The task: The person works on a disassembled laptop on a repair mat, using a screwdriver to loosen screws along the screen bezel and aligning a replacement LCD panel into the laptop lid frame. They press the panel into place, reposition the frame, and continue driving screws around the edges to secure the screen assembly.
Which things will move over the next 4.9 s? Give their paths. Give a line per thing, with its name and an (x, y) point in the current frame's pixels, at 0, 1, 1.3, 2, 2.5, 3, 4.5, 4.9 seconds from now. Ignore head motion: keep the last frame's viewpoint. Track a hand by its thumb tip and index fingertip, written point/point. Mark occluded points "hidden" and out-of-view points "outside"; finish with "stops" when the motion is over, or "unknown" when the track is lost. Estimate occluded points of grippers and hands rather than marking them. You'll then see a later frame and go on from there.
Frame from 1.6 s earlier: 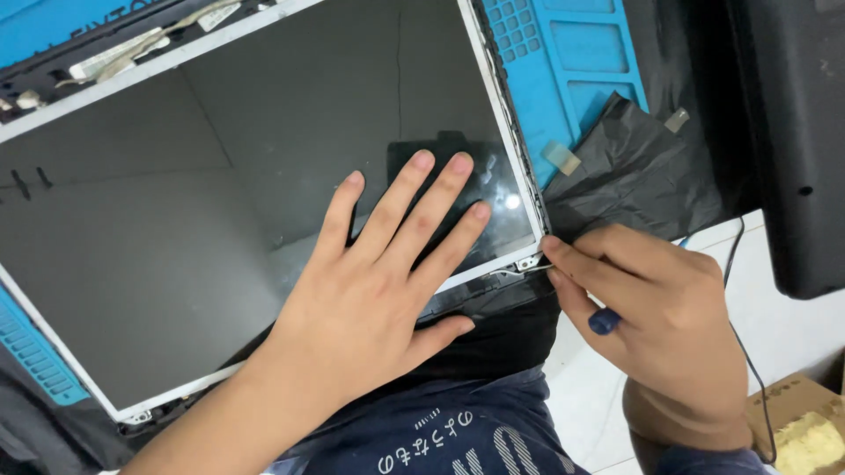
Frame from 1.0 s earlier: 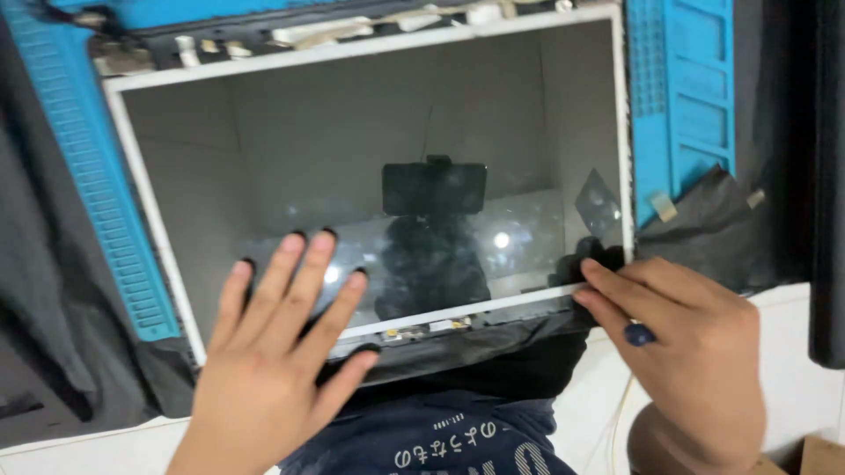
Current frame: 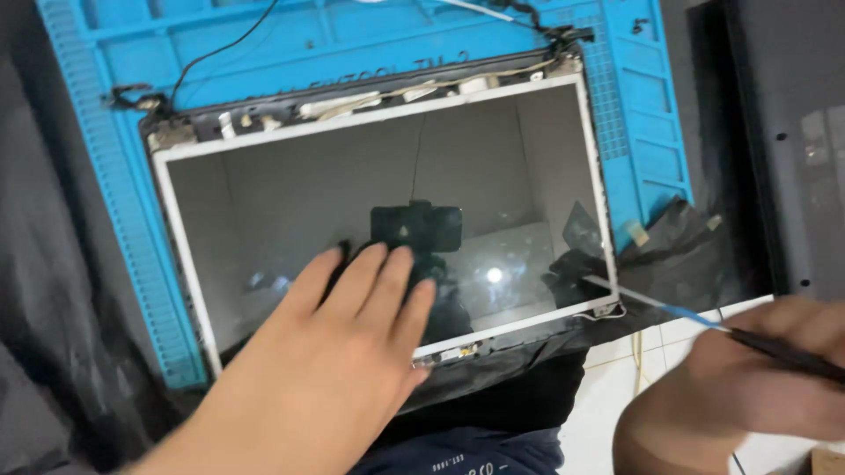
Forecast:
black screwdriver with blue tape: (733, 332) (640, 393) (650, 364) (605, 396) (584, 398) (599, 397) (736, 398) (762, 382)
tiny screw: hidden hidden hidden (398, 370) (393, 371) (394, 370) (551, 360) (591, 326)
left hand: (420, 376)/(414, 284) (597, 17)/(603, 20) (636, 63)/(647, 50) (394, 368)/(383, 356) (391, 369)/(378, 358) (390, 373)/(380, 359) (526, 400)/(521, 360) (535, 354)/(543, 299)
right hand: outside/(814, 352) (771, 439)/(734, 407) (793, 406)/(727, 381) (723, 428)/(684, 397) (691, 424)/(665, 387) (706, 429)/(676, 397) outside/(782, 396) outside

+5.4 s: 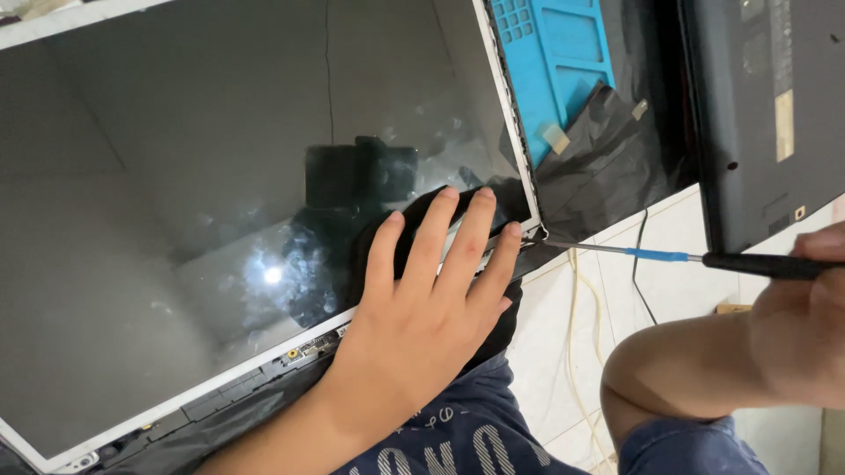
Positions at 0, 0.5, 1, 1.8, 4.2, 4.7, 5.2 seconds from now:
black screwdriver with blue tape: (710, 260) (687, 270) (690, 289) (696, 283) hidden hidden (685, 117)
tiny screw: (539, 241) (525, 239) (519, 243) (526, 237) hidden hidden hidden
left hand: (498, 303)/(505, 228) (497, 308)/(501, 227) (497, 310)/(496, 232) (503, 307)/(502, 226) (487, 312)/(505, 252) (492, 307)/(502, 248) (500, 338)/(507, 278)
right hand: outside/(819, 261) outside/(792, 284) outside/(836, 264) (804, 375)/(745, 315) unknown

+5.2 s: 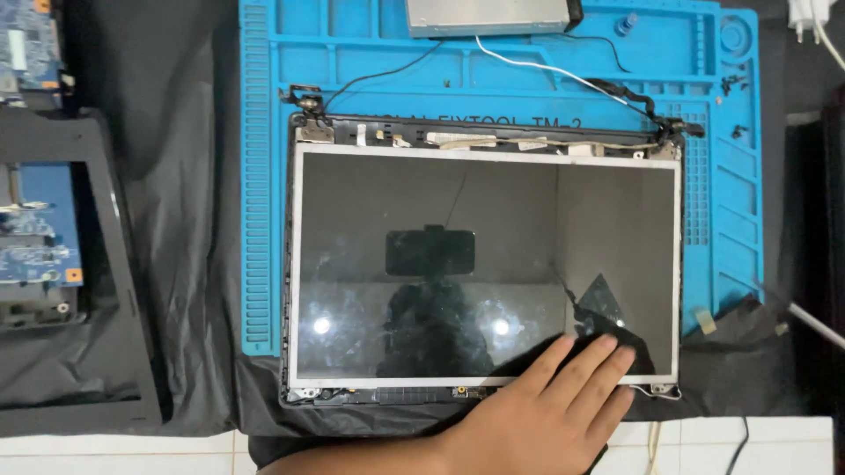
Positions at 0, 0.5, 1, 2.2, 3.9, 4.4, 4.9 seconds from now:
black screwdriver with blue tape: (816, 325) (656, 272) (688, 230) (709, 215) hidden hidden (735, 256)
black Acer screen bezel: (66, 277) (66, 277) (66, 277) (66, 277) (66, 277) outside outside
silver optical drive: (488, 16) (488, 16) (488, 16) outside hidden hidden outside
left hand: (595, 438)/(618, 388) (404, 406)/(395, 325) (366, 316)/(374, 232) outside outside outside outside
right hand: outside (706, 321)/(703, 330) (710, 268)/(726, 270) (714, 263)/(705, 264) unknown

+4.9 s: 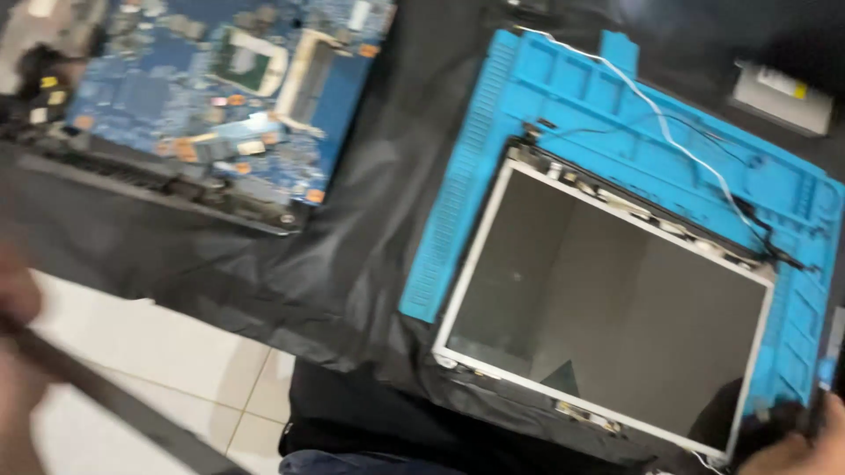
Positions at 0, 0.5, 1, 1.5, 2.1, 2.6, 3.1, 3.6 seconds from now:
black screwdriver with blue tape: (821, 393) (778, 401) stops
black Acer screen bezel: (119, 402) (495, 315) (520, 321) (537, 323) (563, 319) (580, 311) (569, 305) (567, 303)
left hand: (48, 253)/(76, 244) (343, 281)/(336, 269) (394, 337)/(389, 271) (437, 350)/(420, 265) (474, 362)/(438, 259) (482, 381)/(486, 310) (629, 447)/(663, 381) (623, 440)/(660, 378)
right hand: (791, 432)/(811, 411) (775, 453)/(787, 415) (710, 417)/(757, 388) (717, 418)/(745, 395) (719, 421)/(744, 399) (769, 387)/(796, 365) (786, 292)/(796, 282) (771, 292)/(776, 276)

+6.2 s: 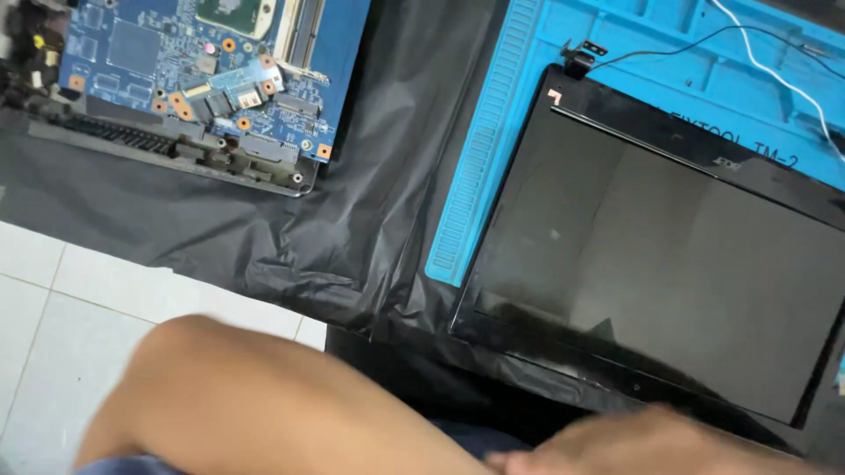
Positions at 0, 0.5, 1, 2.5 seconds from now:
black Acer screen bezel: (660, 257) (636, 226) (627, 202) (646, 265)
right hand: outside/(534, 408) (594, 36)/outside (555, 44)/(563, 32) (635, 215)/(664, 152)

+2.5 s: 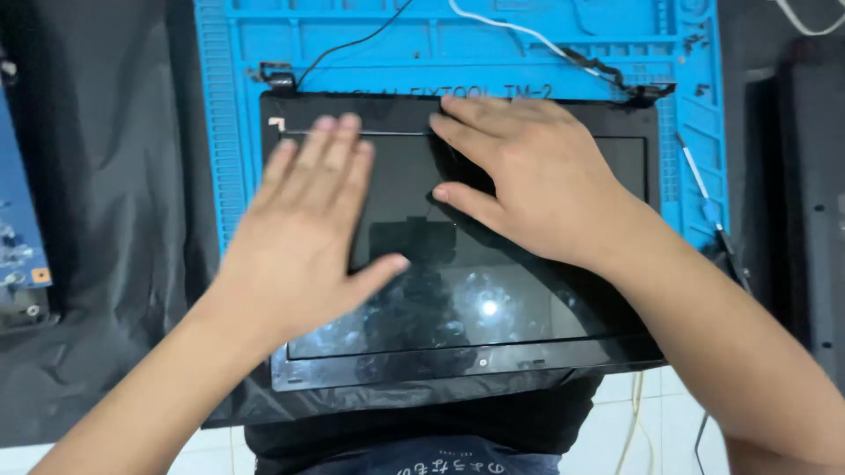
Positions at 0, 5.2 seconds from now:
black Acer screen bezel: (469, 244) (501, 237)
left hand: (401, 264)/(359, 145) (451, 180)/(370, 137)
right hand: (441, 198)/(439, 122) (690, 349)/(696, 320)

